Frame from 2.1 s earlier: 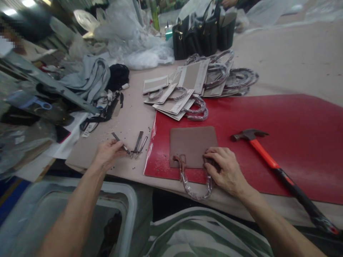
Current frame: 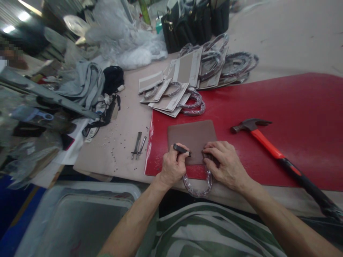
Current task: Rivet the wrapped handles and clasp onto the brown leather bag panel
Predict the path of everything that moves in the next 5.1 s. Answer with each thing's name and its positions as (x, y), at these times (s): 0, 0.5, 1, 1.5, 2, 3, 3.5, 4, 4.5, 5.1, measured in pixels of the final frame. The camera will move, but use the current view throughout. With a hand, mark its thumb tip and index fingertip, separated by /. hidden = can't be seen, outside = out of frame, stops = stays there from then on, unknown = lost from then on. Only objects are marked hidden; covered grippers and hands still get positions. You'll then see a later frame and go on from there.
claw hammer with orange and black handle: (280, 158) (280, 158) (278, 171) (300, 176) (283, 168) (279, 162) stops
flat dark steel slot punch: (182, 150) (186, 149) (189, 150) (191, 151) (189, 151) (180, 154) (184, 152) (185, 152) (186, 151) (189, 149)
left hand: (190, 150)/(191, 149) (193, 151)/(196, 148) (195, 152)/(197, 150) (195, 152)/(198, 150) (195, 152)/(197, 150) (189, 153)/(192, 151) (193, 152)/(195, 151) (194, 151)/(197, 150) (195, 151)/(199, 150) (197, 151)/(200, 150)
right hand: (211, 156)/(208, 152) (256, 150)/(256, 145) (269, 159)/(277, 164) (267, 172)/(278, 182) (272, 150)/(281, 168) (208, 158)/(206, 148) stops

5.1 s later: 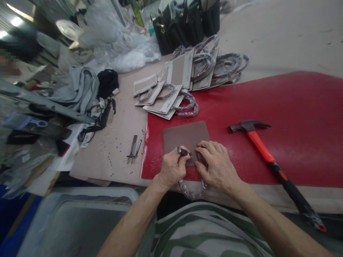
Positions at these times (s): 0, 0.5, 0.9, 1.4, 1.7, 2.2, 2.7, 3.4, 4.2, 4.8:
claw hammer with orange and black handle: (271, 161) (271, 161) (267, 177) (292, 208) (279, 203) (265, 167) (259, 162) stops
flat dark steel slot punch: (183, 151) (188, 153) (190, 153) (189, 154) (189, 153) (188, 153) (154, 139) (125, 145) (125, 148) (125, 150)
slim round silver hole punch: (138, 148) (138, 148) (138, 148) (138, 148) (138, 148) (138, 148) (138, 148) (138, 148) (137, 147) (175, 149)
left hand: (191, 153)/(194, 152) (194, 154)/(196, 153) (195, 154)/(198, 152) (195, 153)/(197, 150) (194, 154)/(198, 151) (194, 154)/(196, 152) (167, 138)/(167, 136) (131, 143)/(134, 144) (145, 141)/(143, 144) (184, 145)/(184, 146)
right hand: (203, 158)/(200, 150) (248, 151)/(250, 145) (254, 159)/(262, 160) (247, 174)/(264, 187) (245, 172)/(270, 189) (246, 144)/(247, 139) (202, 159)/(200, 147) stops

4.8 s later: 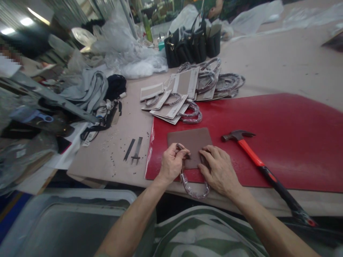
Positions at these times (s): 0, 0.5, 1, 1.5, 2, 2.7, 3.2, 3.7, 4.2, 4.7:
claw hammer with orange and black handle: (260, 165) (260, 165) (260, 165) (265, 169) (260, 178) (254, 182) (258, 163) stops
slim round silver hole punch: (182, 151) (185, 152) (187, 153) (190, 154) (192, 158) (193, 158) (190, 156) (174, 148) (148, 143) (141, 148)
left hand: (191, 147)/(190, 149) (191, 150)/(192, 151) (193, 151)/(195, 152) (196, 154)/(198, 155) (199, 155)/(200, 157) (197, 155)/(201, 155) (198, 155)/(201, 157) (181, 146)/(185, 148) (155, 144)/(155, 141) (177, 173)/(178, 169)
right hand: (205, 161)/(205, 151) (205, 162)/(204, 151) (206, 162)/(205, 153) (251, 155)/(256, 152) (253, 153)/(261, 166) (238, 165)/(255, 176) (254, 151)/(256, 158) (205, 165)/(203, 153) (209, 164)/(205, 156) (211, 173)/(207, 167)

